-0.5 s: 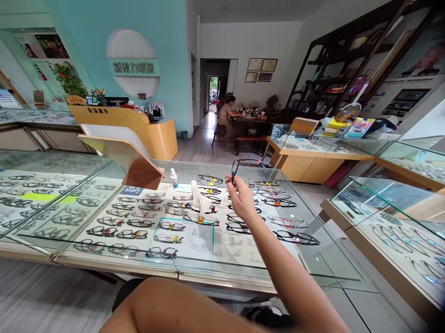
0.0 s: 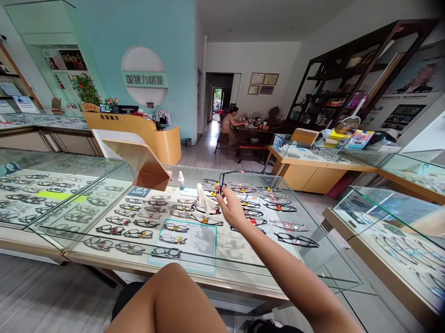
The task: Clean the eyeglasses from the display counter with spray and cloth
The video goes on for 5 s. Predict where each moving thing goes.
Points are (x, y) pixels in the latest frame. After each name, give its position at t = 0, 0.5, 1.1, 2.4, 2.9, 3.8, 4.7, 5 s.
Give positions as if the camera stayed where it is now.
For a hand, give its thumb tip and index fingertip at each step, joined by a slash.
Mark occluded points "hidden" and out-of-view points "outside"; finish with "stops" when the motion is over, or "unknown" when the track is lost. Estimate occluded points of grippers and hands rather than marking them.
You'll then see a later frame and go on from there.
black-framed eyeglasses: (225, 182) (236, 179) (237, 180) (220, 190) (221, 190) (232, 184) stops
small white spray bottle: (181, 180) (181, 180) (183, 179) (213, 190) (214, 188) hidden (192, 177) (192, 177)
right hand: (219, 195)/(216, 190) (227, 189)/(224, 187) (233, 185)/(228, 185) (223, 194)/(215, 202) (224, 193)/(215, 201) (234, 185)/(225, 190) stops

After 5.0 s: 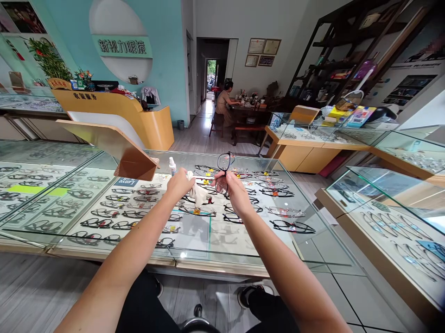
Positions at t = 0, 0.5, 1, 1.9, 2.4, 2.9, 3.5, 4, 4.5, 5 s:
black-framed eyeglasses: (224, 172) (225, 170) (224, 175) (235, 170) (238, 167) (232, 169) (233, 170) (233, 170) (231, 172) (229, 173)
beige cleaning cloth: (197, 191) (193, 183) (206, 186) (209, 183) (208, 181) (214, 188) (214, 187) (215, 192) stops
left hand: (194, 179)/(188, 174) (199, 164)/(193, 167) (206, 166)/(205, 170) (203, 173)/(207, 172) (202, 163)/(208, 166) (210, 170)/(217, 174) (209, 168)/(219, 172) (216, 174)/(226, 174) unknown
right hand: (227, 172)/(216, 177) (228, 172)/(217, 177) (230, 175)/(216, 180) (241, 171)/(227, 175) (242, 168)/(229, 171) (234, 170)/(223, 175) (233, 170)/(222, 173) (231, 171)/(221, 169) (228, 173)/(220, 183) (229, 176)/(216, 181)

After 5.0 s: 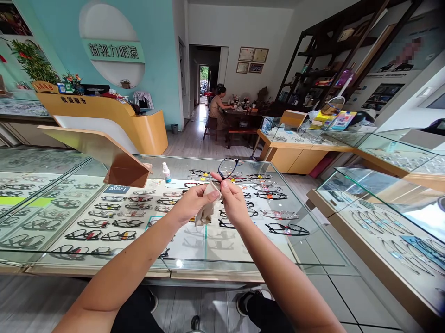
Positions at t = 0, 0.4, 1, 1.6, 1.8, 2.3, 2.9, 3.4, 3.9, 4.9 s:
black-framed eyeglasses: (222, 179) (225, 178) (223, 179) (220, 180) (219, 181) (218, 183) (218, 176) (197, 163) (212, 179) (220, 179)
beige cleaning cloth: (207, 203) (211, 197) (213, 205) (210, 205) (208, 208) (209, 208) (213, 200) (201, 193) (200, 209) (214, 205)
left hand: (222, 193)/(214, 197) (222, 196)/(219, 194) (224, 199)/(217, 195) (222, 194)/(218, 188) (222, 191)/(217, 187) (212, 183)/(215, 191) (220, 194)/(218, 190) (204, 176)/(202, 175) (210, 180)/(203, 191) (223, 199)/(220, 192)
right hand: (222, 182)/(210, 187) (223, 181)/(209, 182) (222, 180)/(210, 177) (220, 182)/(206, 180) (219, 183)/(203, 184) (217, 186)/(204, 193) (220, 181)/(207, 179) (226, 177)/(218, 180) (219, 181)/(212, 184) (222, 180)/(218, 183)

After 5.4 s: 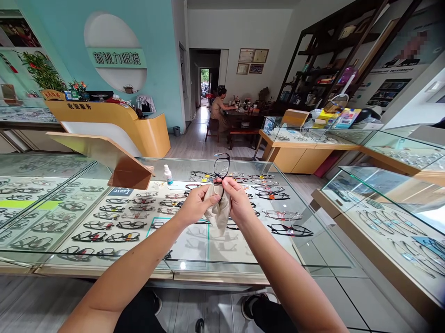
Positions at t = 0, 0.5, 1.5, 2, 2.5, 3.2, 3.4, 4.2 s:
black-framed eyeglasses: (220, 179) (218, 180) (222, 180) (216, 183) (221, 180) (218, 181) (220, 180) (209, 194)
beige cleaning cloth: (218, 206) (214, 209) (219, 208) (211, 213) (220, 209) (211, 213) (210, 207) (197, 206)
left hand: (225, 197)/(215, 200) (221, 190)/(217, 186) (222, 197)/(222, 190) (214, 185)/(211, 194) (219, 194)/(222, 190) (212, 182)/(209, 196) (208, 178)/(208, 192) (205, 177)/(201, 190)
right hand: (223, 180)/(222, 184) (220, 182)/(219, 187) (223, 180)/(219, 182) (216, 186)/(214, 193) (222, 180)/(219, 182) (217, 185)/(215, 187) (222, 181)/(219, 183) (208, 193)/(208, 199)

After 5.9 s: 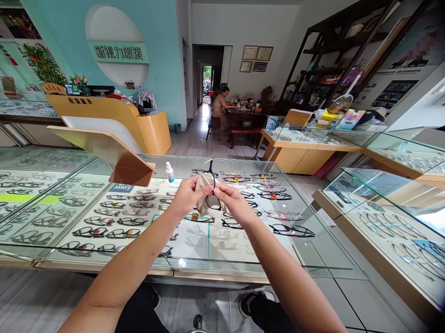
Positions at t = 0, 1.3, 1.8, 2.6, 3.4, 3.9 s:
beige cleaning cloth: (204, 191) (204, 192) (202, 204) (202, 204) (203, 198) (203, 202)
left hand: (219, 190)/(211, 188) (217, 188)/(207, 186) (206, 175)/(206, 185) (206, 176)/(204, 187) (214, 187)/(208, 184) (210, 180)/(208, 181)

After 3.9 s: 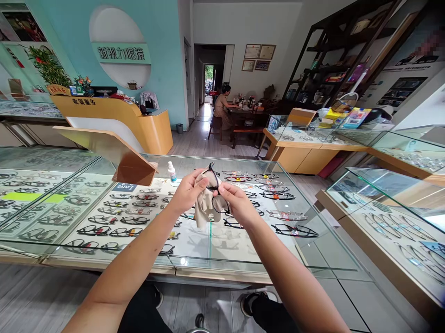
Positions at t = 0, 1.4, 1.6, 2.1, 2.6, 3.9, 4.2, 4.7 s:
black-framed eyeglasses: (216, 191) (224, 185) (221, 190) (225, 179) (223, 115) (233, 113) (230, 113) (227, 115)
beige cleaning cloth: (205, 201) (193, 187) (199, 191) (189, 166) (173, 124) (189, 132) stops
left hand: (213, 179)/(211, 180) (205, 185)/(207, 169) (220, 200)/(213, 171) (222, 188)/(216, 162) (216, 129)/(190, 101) (220, 125)/(199, 105) (220, 124)/(197, 101) (221, 122)/(197, 104)
right hand: (217, 187)/(214, 197) (228, 183)/(227, 196) (223, 187)/(225, 201) (229, 173)/(232, 190) (236, 142)/(257, 95) (250, 125)/(270, 98) (246, 126)/(262, 105) (243, 127)/(255, 110)

